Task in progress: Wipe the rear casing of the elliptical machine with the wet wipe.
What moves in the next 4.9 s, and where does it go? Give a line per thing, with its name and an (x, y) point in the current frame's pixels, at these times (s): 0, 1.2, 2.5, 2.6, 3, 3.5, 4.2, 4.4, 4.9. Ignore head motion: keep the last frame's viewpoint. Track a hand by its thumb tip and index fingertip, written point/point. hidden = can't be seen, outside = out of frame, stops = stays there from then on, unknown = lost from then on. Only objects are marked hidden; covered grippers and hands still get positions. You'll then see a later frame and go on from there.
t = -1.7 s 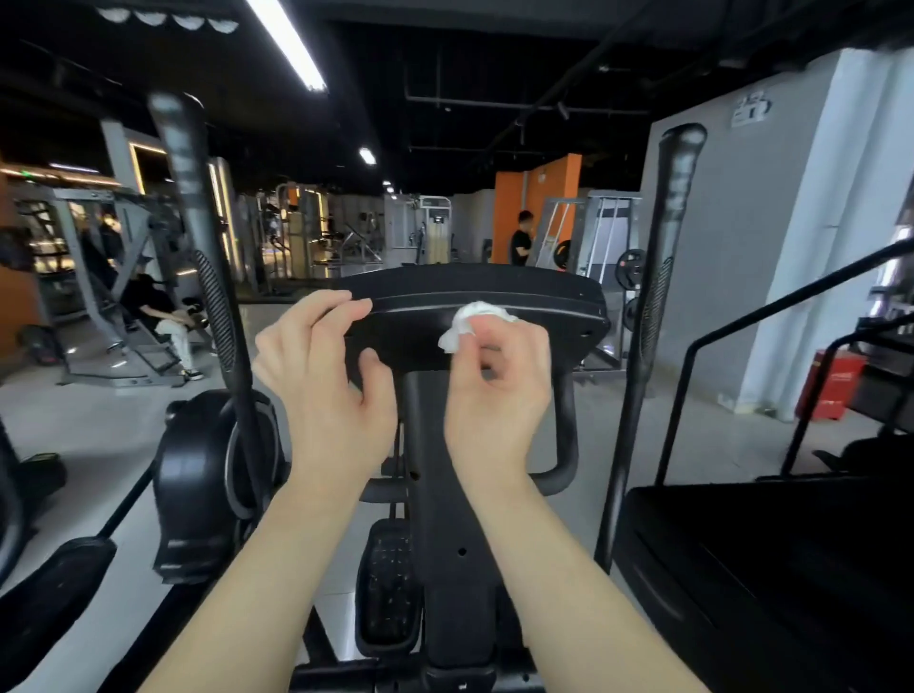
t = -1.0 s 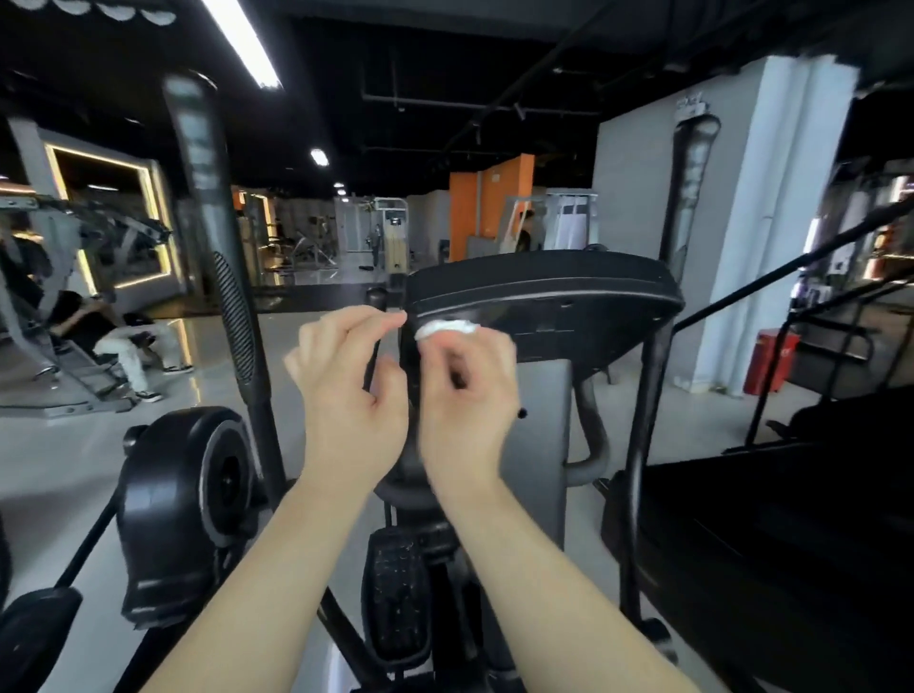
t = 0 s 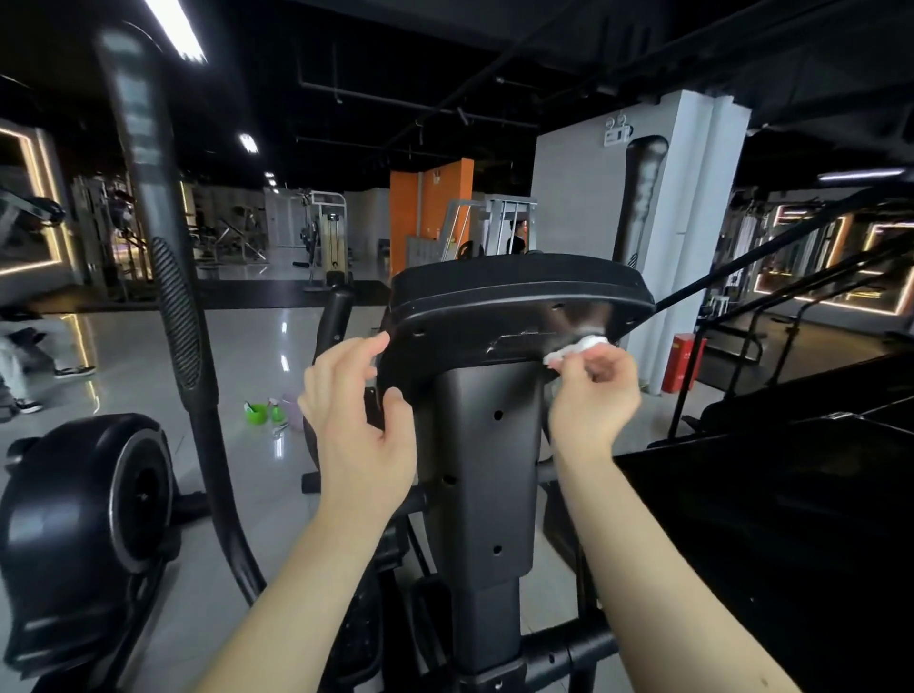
white wet wipe: (576, 347) (411, 335) (370, 422) (344, 446) (343, 581) (401, 609) (488, 398) (470, 399) (465, 388)
left hand: (389, 395)/(387, 342) (330, 412)/(337, 364) (265, 497)/(280, 473) (272, 507)/(285, 481) (335, 581)/(338, 558) (402, 602)/(402, 605) (412, 531)/(418, 507) (404, 521)/(412, 499) (414, 463)/(422, 440)
right hand: (572, 366)/(579, 355) (396, 352)/(416, 348) (366, 424)/(381, 423) (342, 448)/(358, 441) (354, 581)/(353, 573) (408, 614)/(401, 604) (497, 403)/(495, 393) (474, 414)/(462, 406) (463, 400)/(463, 378)

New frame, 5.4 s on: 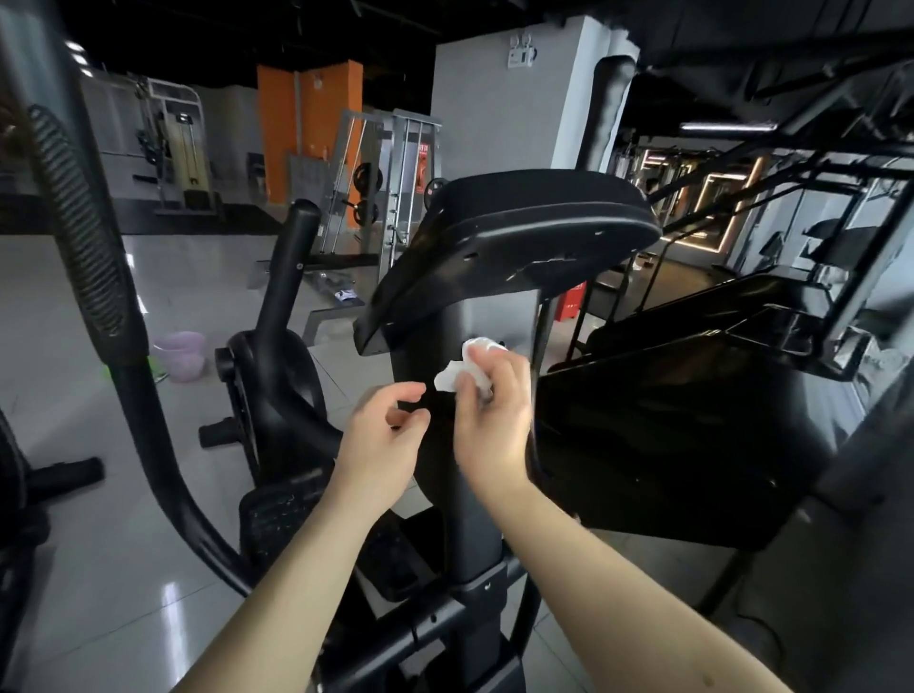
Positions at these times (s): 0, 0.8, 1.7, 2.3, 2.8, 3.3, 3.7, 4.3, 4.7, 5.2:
white wet wipe: (466, 369) (479, 395) (516, 411) (468, 465) (493, 468) (514, 477) (432, 492) (454, 469) (455, 451) (481, 498)
left hand: (422, 410)/(429, 387) (431, 437)/(438, 412) (429, 462)/(435, 437) (440, 482)/(444, 454) (436, 492)/(444, 467) (423, 505)/(427, 483) (409, 496)/(410, 482) (442, 460)/(433, 459) (452, 459)/(433, 465) (479, 502)/(459, 514)
right hand: (468, 377)/(468, 351) (479, 414)/(472, 410) (516, 427)/(508, 414) (471, 485)/(464, 478) (495, 492)/(491, 483) (516, 496)/(510, 485) (437, 511)/(439, 491) (478, 468)/(473, 463) (508, 474)/(499, 463) (522, 490)/(513, 482)

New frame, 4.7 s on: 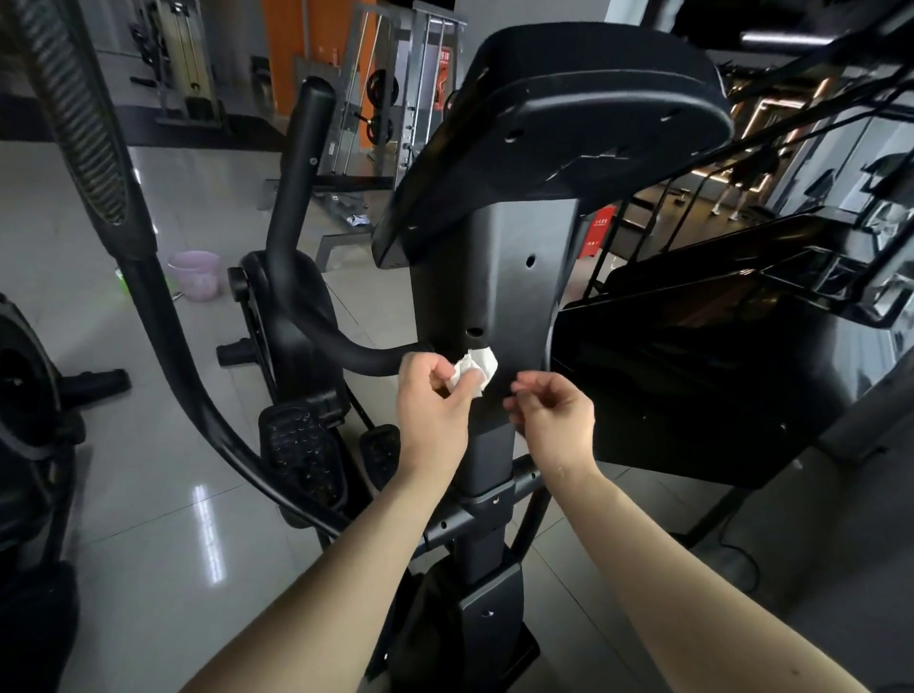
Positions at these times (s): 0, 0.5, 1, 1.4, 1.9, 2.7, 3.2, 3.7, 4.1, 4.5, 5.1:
white wet wipe: (476, 369) (498, 418) (511, 272) (496, 336) (487, 275) (435, 269) (444, 323) (480, 315) (479, 276) (465, 409) (448, 424)
left hand: (472, 377)/(453, 381) (496, 422)/(475, 432) (504, 276)/(479, 285) (488, 343)/(469, 355) (487, 318)/(491, 274) (485, 283)/(428, 262) (490, 329)/(435, 309) (519, 359)/(464, 305) (525, 333)/(476, 270) (503, 436)/(450, 392) (455, 439)/(453, 414)
right hand: (527, 395)/(518, 384) (540, 413)/(531, 404) (532, 348)/(525, 338) (540, 355)/(534, 345) (532, 350)/(527, 340) (533, 357)/(529, 347) (522, 365)/(517, 356) (531, 369)/(525, 361) (533, 373)/(523, 366) (535, 395)/(529, 387) (524, 412)/(517, 402)

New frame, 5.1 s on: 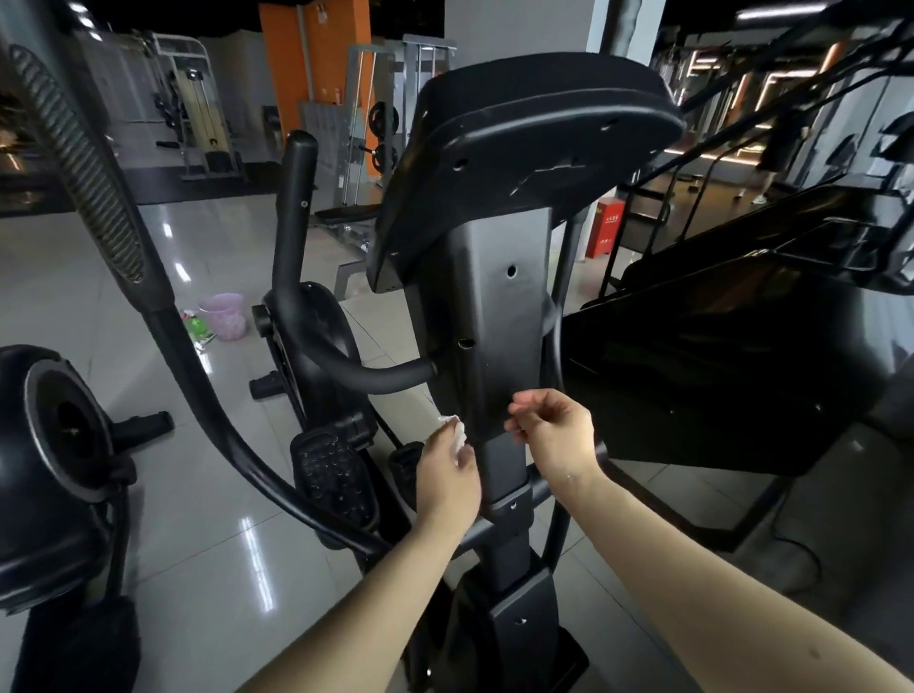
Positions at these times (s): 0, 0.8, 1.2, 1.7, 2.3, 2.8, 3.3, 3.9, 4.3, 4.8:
white wet wipe: (454, 433) (466, 342) (471, 436) (547, 383) (503, 392) (520, 426) (545, 388) (541, 336) (545, 266) (530, 270)
left hand: (461, 446)/(459, 423) (424, 406)/(436, 392) (417, 431)/(432, 421) (475, 408)/(480, 392) (464, 433)/(470, 412) (470, 432)/(480, 413) (523, 396)/(536, 375) (561, 359)/(564, 337) (561, 323)/(564, 299) (553, 326)/(561, 298)
right hand: (525, 415)/(516, 406) (485, 334)/(486, 332) (490, 429)/(488, 433) (563, 387)/(558, 387) (513, 400)/(510, 404) (531, 431)/(529, 435) (555, 390)/(548, 391) (552, 354)/(537, 353) (556, 280)/(525, 269) (543, 270)/(511, 271)

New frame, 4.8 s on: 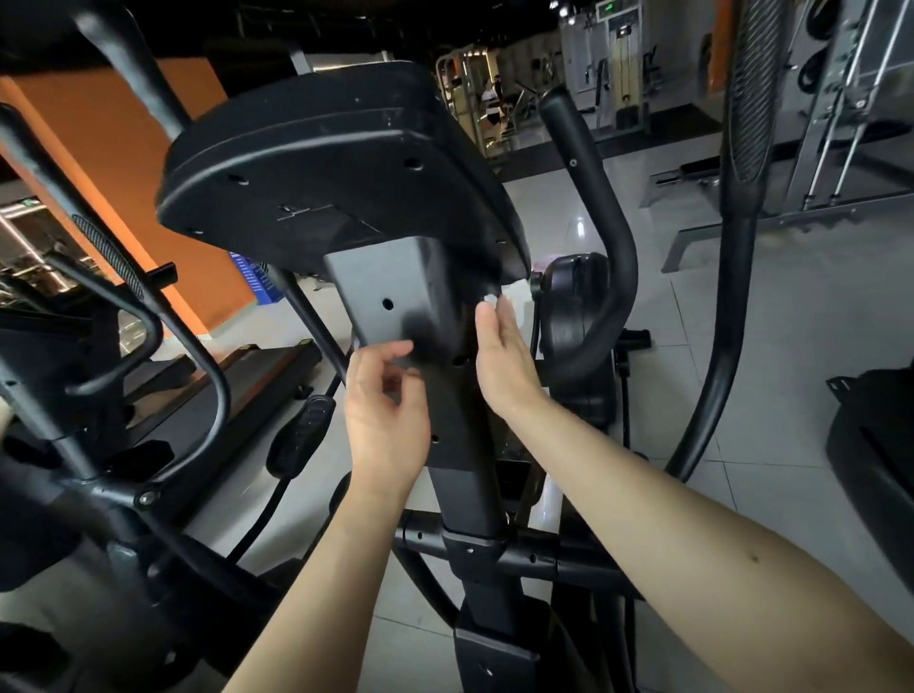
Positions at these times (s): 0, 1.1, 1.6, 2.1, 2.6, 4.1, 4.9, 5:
white wet wipe: (503, 300) (505, 455) (517, 461) (479, 479) (448, 480) (415, 473) (452, 481) (439, 486)
left hand: (405, 377)/(414, 348) (421, 476)/(432, 452) (424, 516)/(433, 495) (431, 504)/(432, 487) (414, 501)/(426, 476) (396, 465)/(406, 459) (380, 466)/(393, 464) (386, 469)/(398, 466)
right hand: (484, 305)/(503, 296) (493, 473)/(481, 458) (526, 470)/(532, 489) (478, 481)/(481, 481) (452, 478)/(452, 484) (419, 476)/(414, 485) (455, 484)/(457, 482) (436, 496)/(437, 495)

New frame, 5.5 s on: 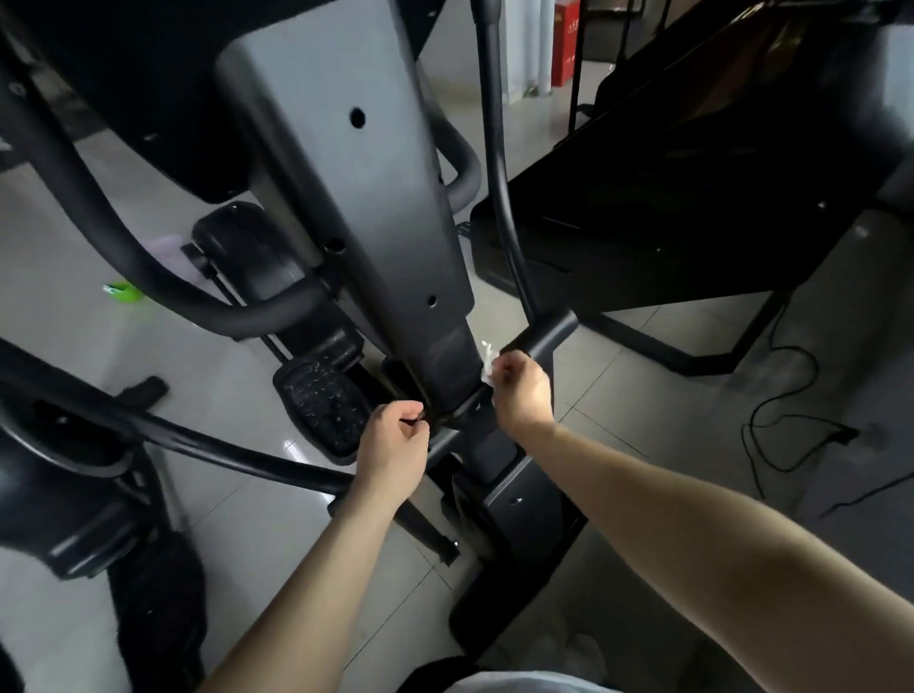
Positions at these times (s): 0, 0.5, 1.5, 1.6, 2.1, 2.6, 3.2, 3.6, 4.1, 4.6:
white wet wipe: (490, 361) (508, 346) (446, 435) (455, 426) (363, 479) (329, 507) (355, 510) (378, 522) (401, 456) (341, 527)
left hand: (418, 420)/(423, 403) (409, 436)/(412, 419) (370, 491)/(374, 473) (353, 496)/(356, 477) (303, 531)/(313, 512) (289, 533)/(299, 514) (317, 523)/(324, 500) (328, 525)/(332, 499) (321, 531)/(322, 506) (288, 547)/(290, 522)
right hand: (504, 380)/(496, 385) (519, 357)/(506, 359) (453, 434)/(443, 433) (466, 429)/(452, 430) (377, 500)/(358, 491) (355, 525)/(330, 532) (371, 527)/(352, 516) (393, 524)/(379, 522) (411, 462)/(400, 460) (364, 525)/(346, 536)

